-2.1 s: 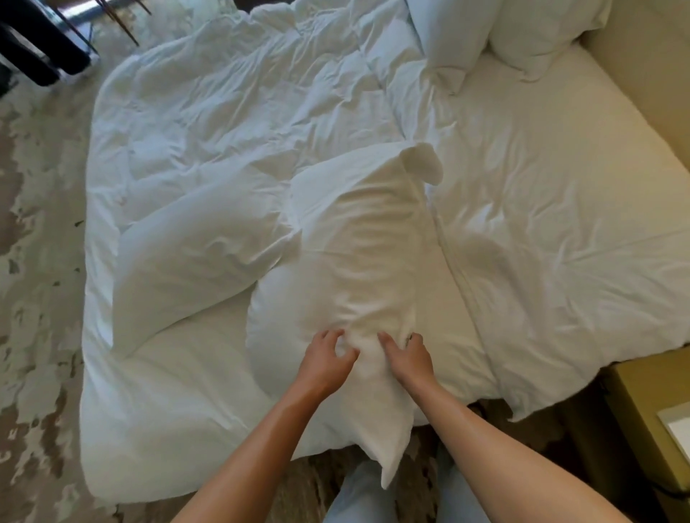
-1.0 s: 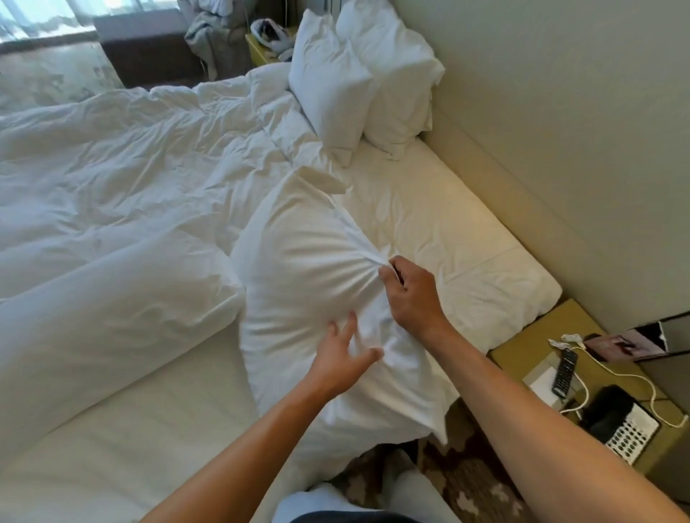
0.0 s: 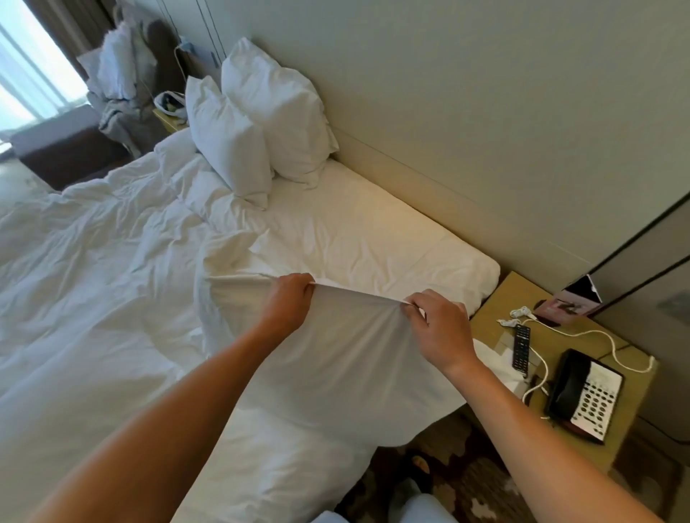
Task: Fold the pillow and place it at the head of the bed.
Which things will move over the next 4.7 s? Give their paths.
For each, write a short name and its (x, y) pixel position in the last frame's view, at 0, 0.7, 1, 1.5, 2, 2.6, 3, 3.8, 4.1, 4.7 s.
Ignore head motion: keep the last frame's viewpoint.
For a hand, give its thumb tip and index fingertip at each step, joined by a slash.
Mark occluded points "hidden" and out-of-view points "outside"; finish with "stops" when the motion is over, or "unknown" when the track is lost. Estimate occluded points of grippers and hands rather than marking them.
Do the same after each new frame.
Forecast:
large white pillow: (345, 350) (352, 306) (332, 302) (319, 304) (312, 300) (293, 278) (310, 283) (311, 282) (319, 285) (350, 266)
left hand: (307, 283)/(310, 294) (324, 252)/(330, 266) (312, 248)/(315, 257) (264, 276)/(266, 268) (235, 274)/(240, 279) (183, 226)/(191, 234) (269, 262)/(263, 241) (258, 247)/(261, 247) (255, 261)/(258, 274) (257, 201)/(264, 218)
right hand: (407, 301)/(404, 309) (378, 244)/(379, 233) (360, 234)/(363, 241) (361, 236)/(365, 246) (366, 221)/(364, 231) (341, 190)/(344, 203) (334, 224)/(338, 235) (369, 220)/(377, 228) (390, 240)/(397, 245) (417, 199)/(421, 214)

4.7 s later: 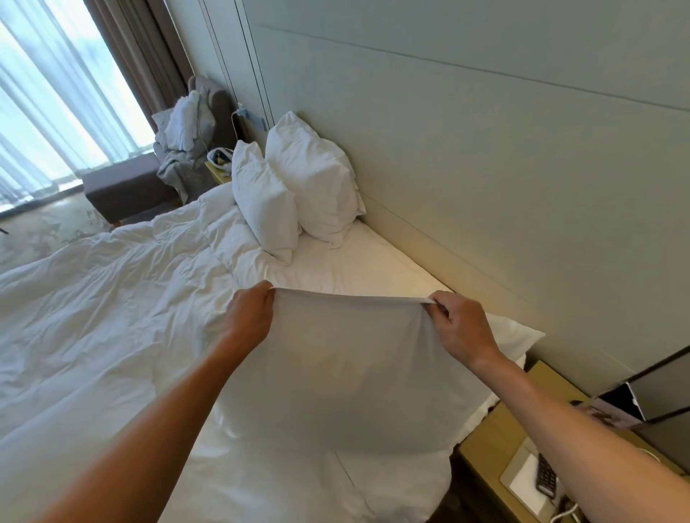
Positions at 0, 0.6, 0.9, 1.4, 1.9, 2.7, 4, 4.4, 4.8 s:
large white pillow: (350, 367) (510, 344) (526, 330) (470, 286) (433, 274) (408, 248) (433, 241) (435, 242) (425, 275)
left hand: (267, 289)/(271, 307) (396, 232)/(397, 252) (431, 214)/(431, 231) (409, 185)/(405, 201) (386, 217)/(385, 224) (355, 175)/(359, 183) (425, 258)/(415, 245) (434, 266)/(423, 256) (430, 308)/(429, 309)
right hand: (426, 302)/(430, 318) (599, 283)/(608, 308) (614, 274)/(616, 297) (549, 245)/(550, 262) (487, 260)/(481, 269) (459, 224)/(454, 234) (467, 267)/(480, 256) (473, 273)/(481, 259) (480, 326)/(484, 318)

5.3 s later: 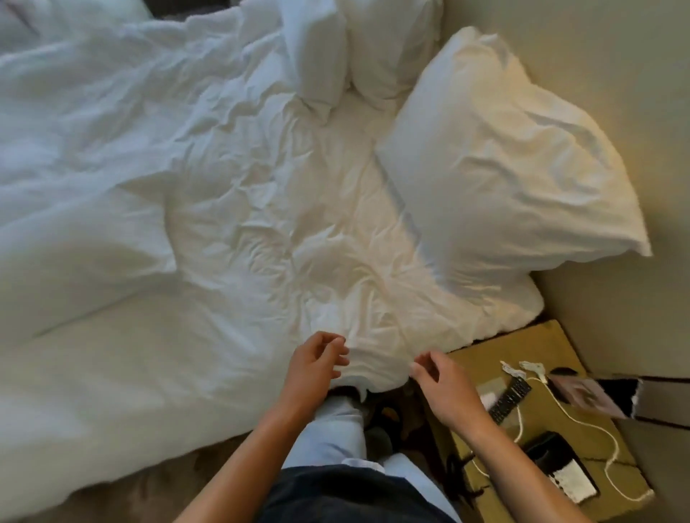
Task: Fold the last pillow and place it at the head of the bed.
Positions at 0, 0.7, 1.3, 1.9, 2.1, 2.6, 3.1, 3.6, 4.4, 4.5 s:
smaller white pillow: (70, 259) (70, 259) (70, 259) (70, 259) (70, 259) (79, 256) (78, 268) (56, 298) (16, 349) (27, 348)
left hand: (338, 340)/(346, 344) (46, 466)/(65, 461) outside outside (8, 213)/(17, 216) (58, 214)/(55, 211) (57, 235)/(58, 238) (31, 288)/(25, 275) outside outside
right hand: (410, 364)/(412, 369) (113, 384)/(112, 387) (103, 348)/(102, 352) (48, 234)/(58, 230) (67, 206)/(78, 197) (84, 240)/(107, 232) (79, 228)/(95, 216) (51, 265)/(75, 256) (7, 338)/(31, 341) (13, 335)/(43, 337)

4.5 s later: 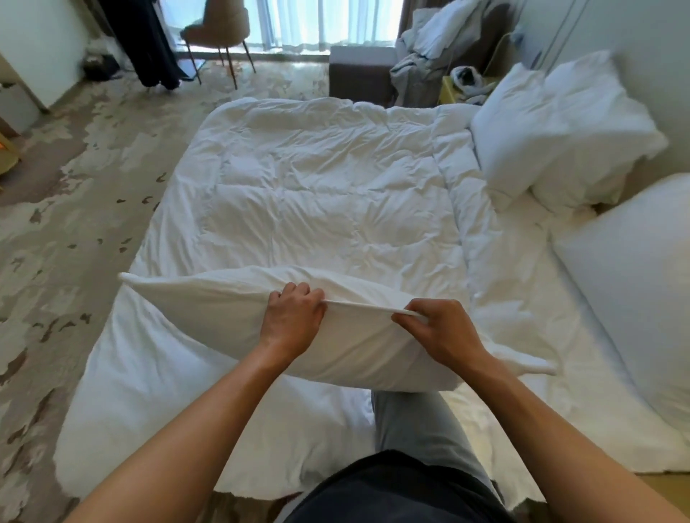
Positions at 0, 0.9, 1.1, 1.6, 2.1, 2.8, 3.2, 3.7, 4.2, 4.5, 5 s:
smaller white pillow: (340, 329) (439, 378) (448, 369) (459, 365) (436, 367) (517, 349) outside outside outside outside (667, 314)
left hand: (321, 301)/(316, 304) (385, 349)/(382, 352) (384, 317)/(383, 326) (393, 307)/(392, 316) (383, 317)/(379, 326) (463, 255)/(455, 271) (689, 271)/(673, 288) outside outside outside (647, 221)/(630, 229)
right hand: (396, 314)/(405, 323) (518, 361)/(518, 363) (529, 347)/(530, 346) (544, 338)/(544, 343) (527, 364)/(538, 377) (642, 344)/(663, 367) outside outside outside outside outside

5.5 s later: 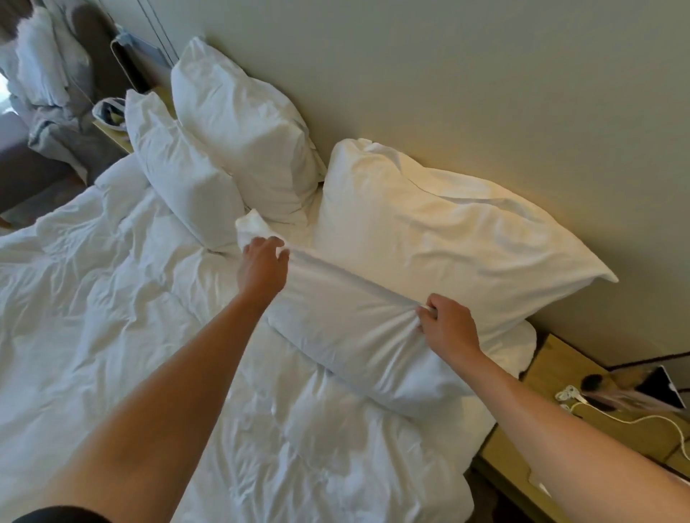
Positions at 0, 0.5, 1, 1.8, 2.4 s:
smaller white pillow: (361, 324) (356, 320) (341, 341) (370, 295) (378, 302)
left hand: (284, 251)/(281, 247) (339, 342)/(312, 319) (319, 352)/(287, 333) (391, 312)/(353, 289) (410, 340)/(374, 319)
right hand: (424, 308)/(437, 322) (355, 301)/(380, 275) (320, 311)/(328, 321) (435, 288)/(447, 300) (480, 324)/(484, 310)

